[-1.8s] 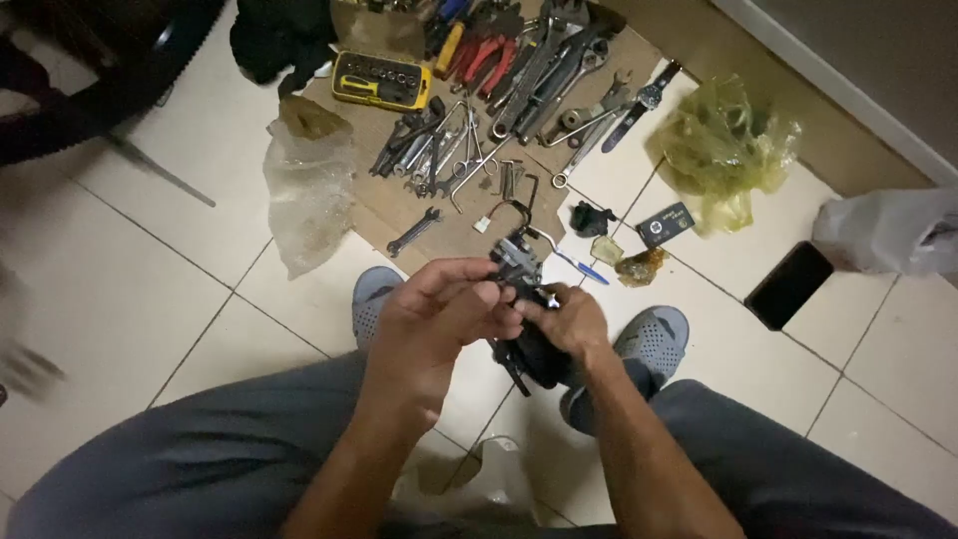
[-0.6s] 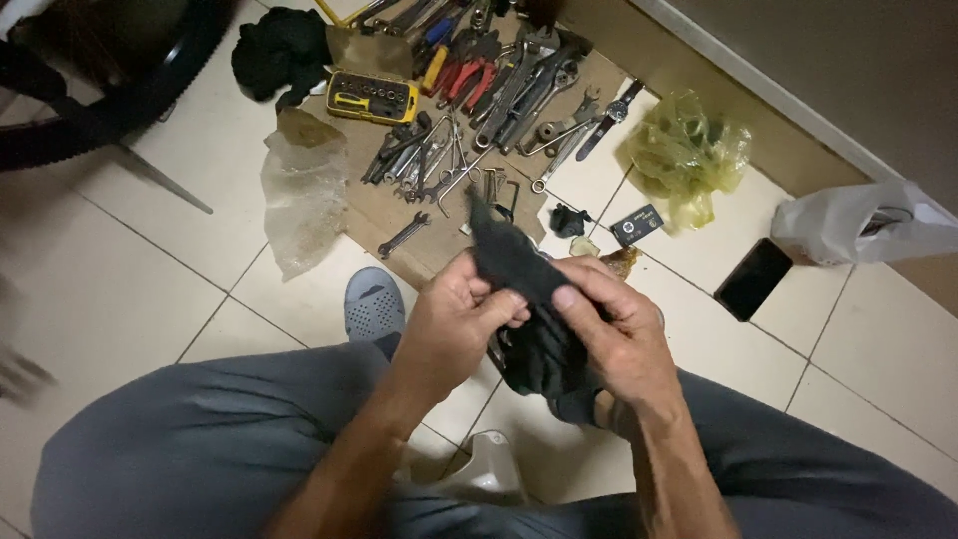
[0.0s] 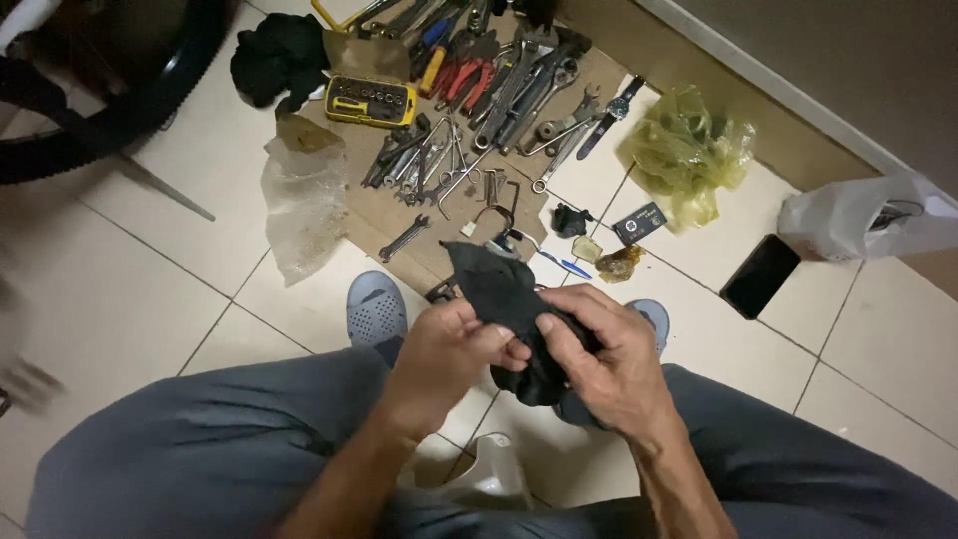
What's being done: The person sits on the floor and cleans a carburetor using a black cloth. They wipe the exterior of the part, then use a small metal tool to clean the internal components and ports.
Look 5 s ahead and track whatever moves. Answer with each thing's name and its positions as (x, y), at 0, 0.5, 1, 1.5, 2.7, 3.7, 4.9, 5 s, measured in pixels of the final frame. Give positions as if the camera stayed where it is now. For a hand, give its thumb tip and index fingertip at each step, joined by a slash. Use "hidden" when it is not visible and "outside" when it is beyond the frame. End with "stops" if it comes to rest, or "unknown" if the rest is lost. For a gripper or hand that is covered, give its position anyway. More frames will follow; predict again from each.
black cleaning cloth: (516, 314) (523, 328) (532, 314) (538, 345) (561, 344) (559, 341) (556, 334) (551, 325)
left hand: (511, 328)/(517, 331) (494, 320)/(501, 322) (506, 330)/(507, 355) (513, 332)/(511, 361) (543, 324)/(531, 328) (536, 298)/(544, 300) (539, 328)/(534, 329) (534, 318)/(526, 326)
right hand: (541, 319)/(533, 300) (536, 343)/(540, 341) (541, 353)/(553, 336) (551, 349)/(575, 357) (588, 321)/(601, 315) (594, 311)/(579, 298) (559, 327)/(559, 323) (553, 328)/(550, 311)

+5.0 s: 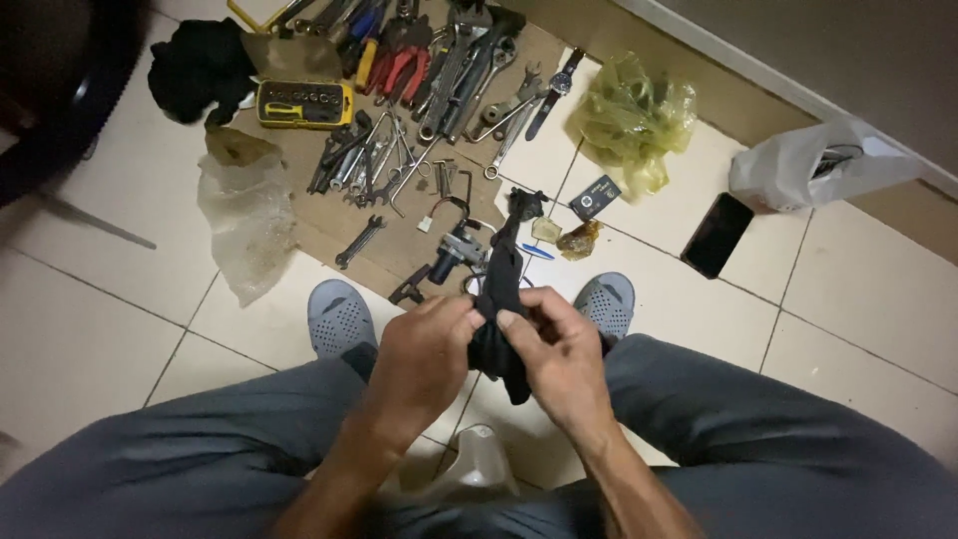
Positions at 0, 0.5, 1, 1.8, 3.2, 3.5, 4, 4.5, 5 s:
black cleaning cloth: (500, 317) (501, 328) (505, 332) (505, 336) (514, 317) (514, 315) (501, 316) (516, 327) (526, 313)
left hand: (482, 313)/(477, 321) (484, 315)/(485, 319) (478, 324)/(488, 330) (481, 329)/(479, 343) (460, 283)/(474, 274) (463, 277)/(480, 276) (477, 295)/(490, 295) (496, 306)/(506, 337) (471, 291)/(501, 302)
right hand: (501, 320)/(497, 303) (508, 313)/(502, 297) (521, 328)/(531, 335) (524, 340)/(531, 338) (530, 307)/(520, 279) (533, 304)/(521, 282) (511, 306)/(506, 290) (520, 320)/(512, 300) (532, 293)/(519, 270)

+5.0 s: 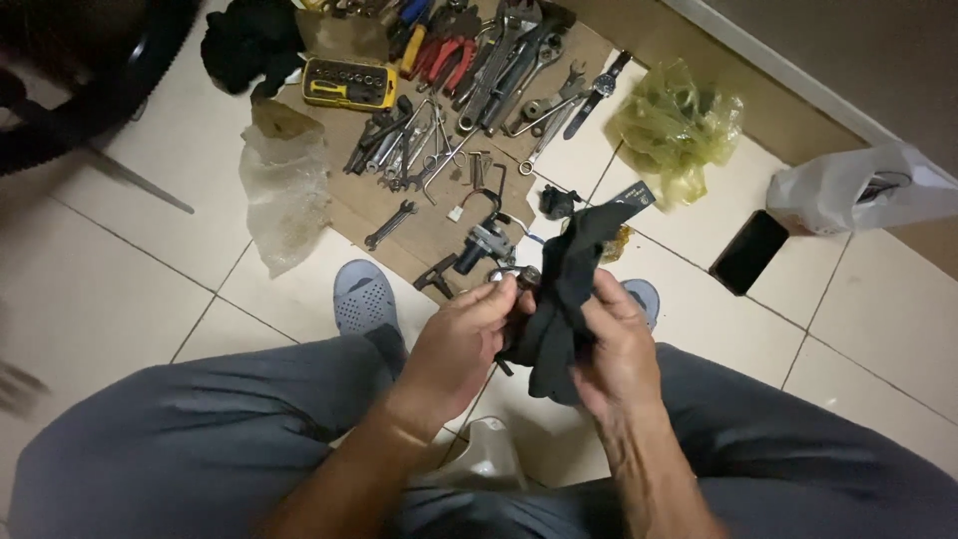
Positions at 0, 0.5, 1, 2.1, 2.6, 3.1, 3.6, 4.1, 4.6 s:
black cleaning cloth: (563, 307) (536, 323) (551, 317) (530, 330) (560, 314) (546, 331) (531, 323) (532, 307) (529, 329)
left hand: (513, 279)/(540, 293) (516, 316)/(532, 322) (519, 285)/(533, 309) (509, 296)/(523, 318) (564, 335)/(547, 316) (559, 320)/(535, 294) (525, 295)/(521, 298) (515, 290)/(521, 293) (500, 313)/(515, 310)
right hand: (572, 287)/(560, 263) (553, 310)/(548, 298) (575, 292)/(559, 276) (549, 296)/(541, 303) (582, 276)/(558, 284) (575, 269)/(552, 291) (557, 291)/(547, 312) (544, 319)/(540, 306) (539, 327)/(544, 333)

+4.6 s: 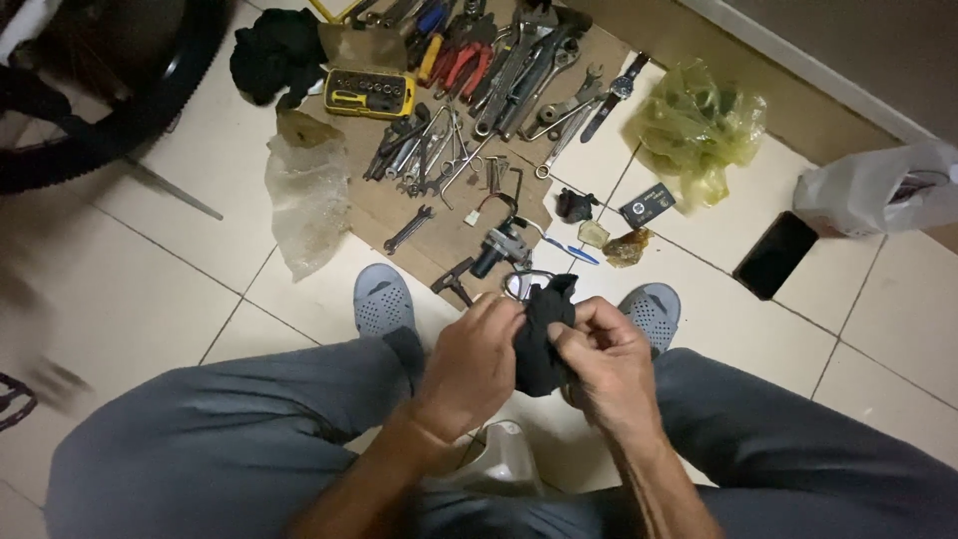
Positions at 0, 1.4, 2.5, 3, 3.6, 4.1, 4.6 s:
black cleaning cloth: (543, 332) (537, 325) (545, 355) (532, 357) (557, 327) (525, 325) (543, 331)
left hand: (514, 316)/(530, 313) (537, 320)/(535, 298) (563, 353)/(557, 348) (537, 360)/(539, 343) (491, 301)/(497, 268) (524, 311)/(531, 288) (536, 309)/(537, 284)
right hand: (553, 330)/(558, 336) (589, 325)/(568, 288) (589, 350)/(590, 359) (574, 357)/(579, 365) (634, 348)/(634, 342) (541, 333)/(556, 299) (592, 315)/(594, 306)

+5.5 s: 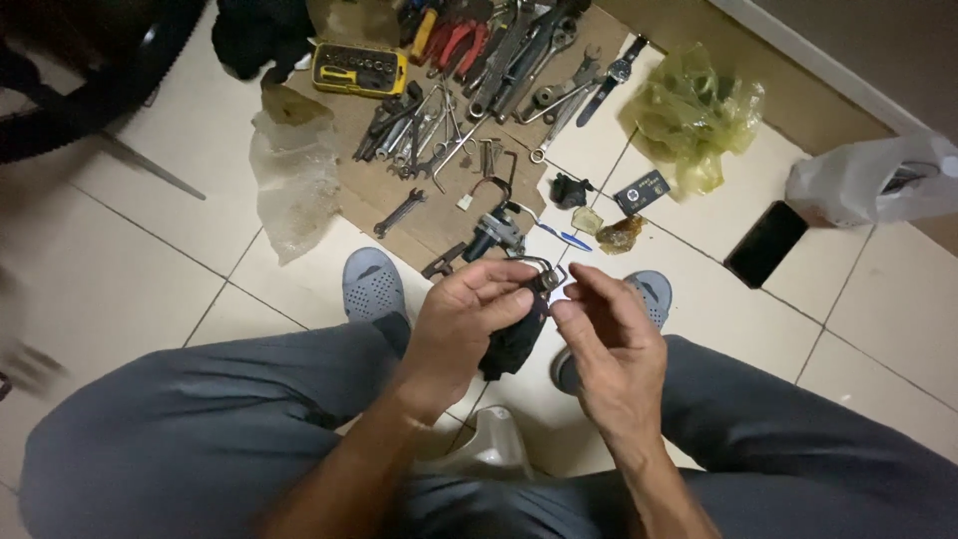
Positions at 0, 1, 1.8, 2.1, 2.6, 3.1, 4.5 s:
black cleaning cloth: (513, 337) (513, 337) (469, 325) (483, 341) (492, 367) stops
small dark metal pin: (543, 280) (546, 301) (669, 266) (663, 280) (661, 277) (636, 282) (624, 274)
silver and black valve part with wires: (493, 234) (493, 234) (493, 234) (493, 234) (493, 234) (504, 225) (525, 190)
left hand: (529, 298)/(538, 274) (547, 308)/(545, 279) (513, 353)/(502, 309) (490, 381)/(489, 384) (508, 278)/(507, 283) (498, 245)/(481, 227) (529, 213)/(522, 190)
right hand: (559, 308)/(572, 267) (552, 320)/(554, 287) (674, 280)/(677, 269) (667, 298)/(673, 283) (664, 290)/(668, 280) (641, 293)/(639, 282) (630, 289)/(629, 277)

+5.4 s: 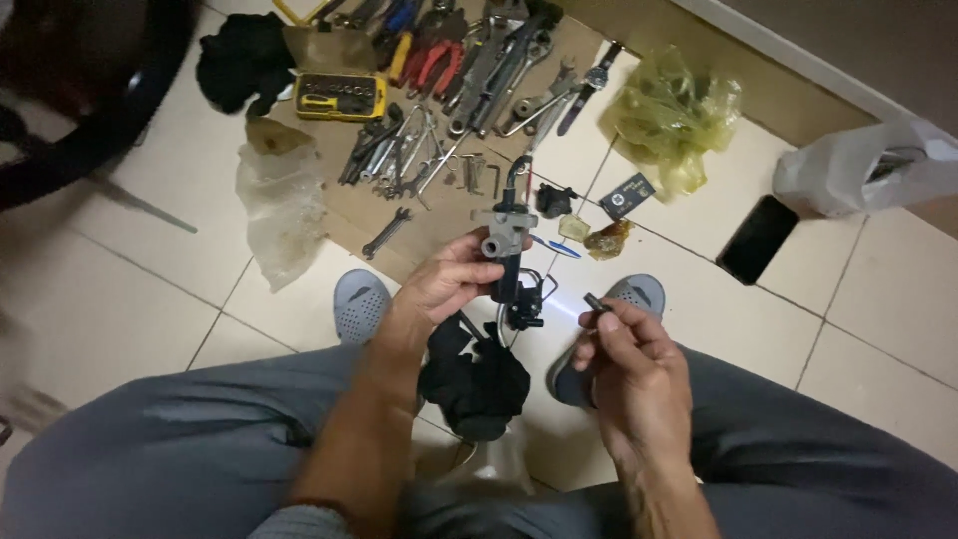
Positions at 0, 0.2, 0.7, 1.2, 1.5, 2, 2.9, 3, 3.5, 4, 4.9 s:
small dark metal pin: (596, 305) (683, 310) (679, 305) (655, 299) (668, 295) (661, 299) (636, 302) (626, 304) (602, 315) (605, 315) (636, 314)
silver and black valve part with wires: (504, 240) (512, 219) (497, 249) (504, 245) (477, 224) (470, 227) stops
black carburetor part with hoses: (524, 305) (524, 305) (524, 305) (524, 305) (524, 305) (529, 301) (561, 270) (562, 259) (561, 241) (561, 241) (565, 275)
left hand: (502, 272)/(515, 231) (516, 244)/(509, 200) (487, 247)/(464, 238) (513, 255)/(489, 235) (489, 233)/(472, 202) (546, 313)/(517, 286) (549, 273)/(566, 254) (544, 268)/(566, 242) (549, 279)/(551, 222) (552, 281)/(550, 226) (576, 318)/(581, 258)
right hand: (599, 319)/(597, 303) (689, 331)/(686, 313) (689, 317)/(678, 304) (662, 311)/(657, 303) (673, 309)/(669, 296) (668, 310)/(662, 300) (641, 315)/(643, 304) (630, 319)/(635, 308) (608, 334)/(607, 312) (606, 337)/(613, 306) (646, 334)/(643, 305)

